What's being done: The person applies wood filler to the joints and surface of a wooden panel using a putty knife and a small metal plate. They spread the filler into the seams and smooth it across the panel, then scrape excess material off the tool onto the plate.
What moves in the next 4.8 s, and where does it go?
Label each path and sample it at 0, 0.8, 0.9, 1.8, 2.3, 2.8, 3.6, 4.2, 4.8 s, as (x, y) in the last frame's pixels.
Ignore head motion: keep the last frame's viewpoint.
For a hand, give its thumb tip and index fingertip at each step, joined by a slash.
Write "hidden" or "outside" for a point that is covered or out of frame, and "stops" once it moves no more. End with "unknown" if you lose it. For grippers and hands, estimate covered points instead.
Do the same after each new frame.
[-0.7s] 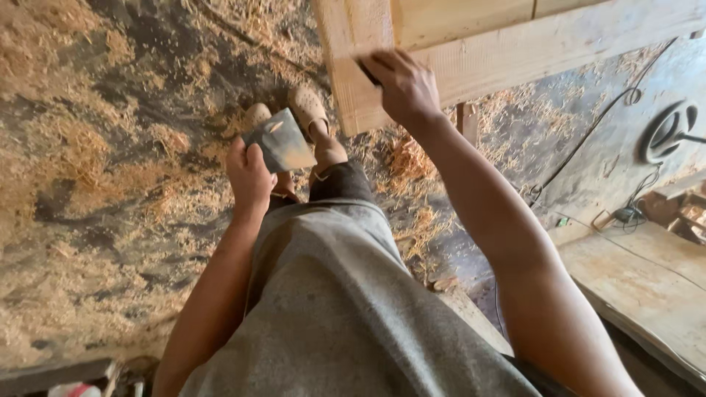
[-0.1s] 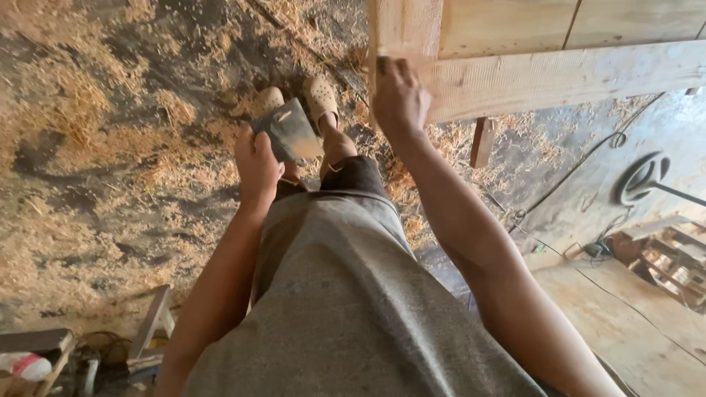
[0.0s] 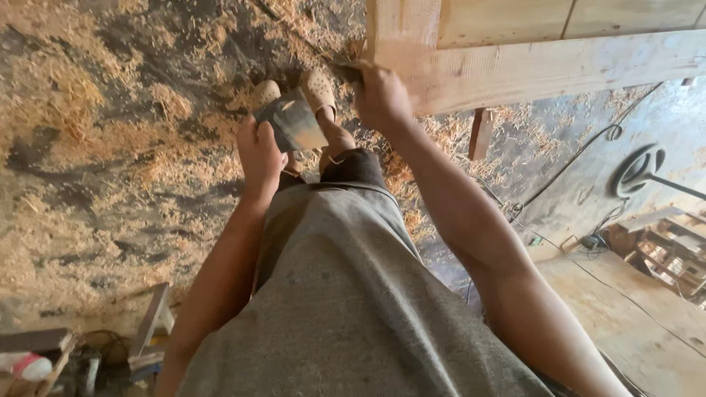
wide metal plate with filler: (292, 122) (367, 137) (373, 140) (362, 88) (378, 95) (382, 80) (417, 73) (510, 28) (521, 111)
small dark putty scraper: (346, 73) (381, 109) (387, 125) (442, 99) (497, 70) (470, 58) (450, 59) (491, 112) (514, 175)
left hand: (268, 123)/(277, 122) (354, 104)/(361, 112) (363, 103)/(378, 108) (338, 89)/(340, 98) (353, 90)/(356, 98) (360, 84)/(362, 94) (401, 70)/(402, 62) (487, 30)/(491, 21) (513, 89)/(515, 93)
right hand: (359, 83)/(352, 75) (421, 118)/(388, 114) (412, 132)/(384, 123) (452, 93)/(441, 84) (493, 79)/(487, 62) (478, 65)/(464, 60) (453, 69)/(449, 61) (500, 118)/(490, 106) (534, 160)/(520, 161)

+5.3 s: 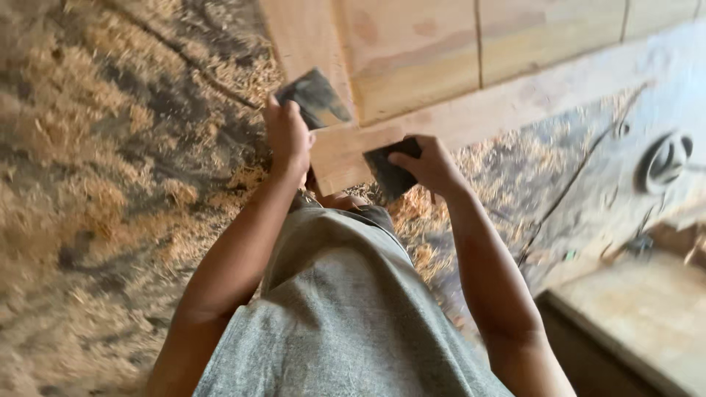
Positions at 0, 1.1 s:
wide metal plate with filler: (314, 100) (243, 173)
small dark putty scraper: (392, 168) (321, 95)
left hand: (295, 110)/(288, 90) (226, 184)/(220, 174)
right hand: (390, 159)/(395, 150) (323, 90)/(311, 92)

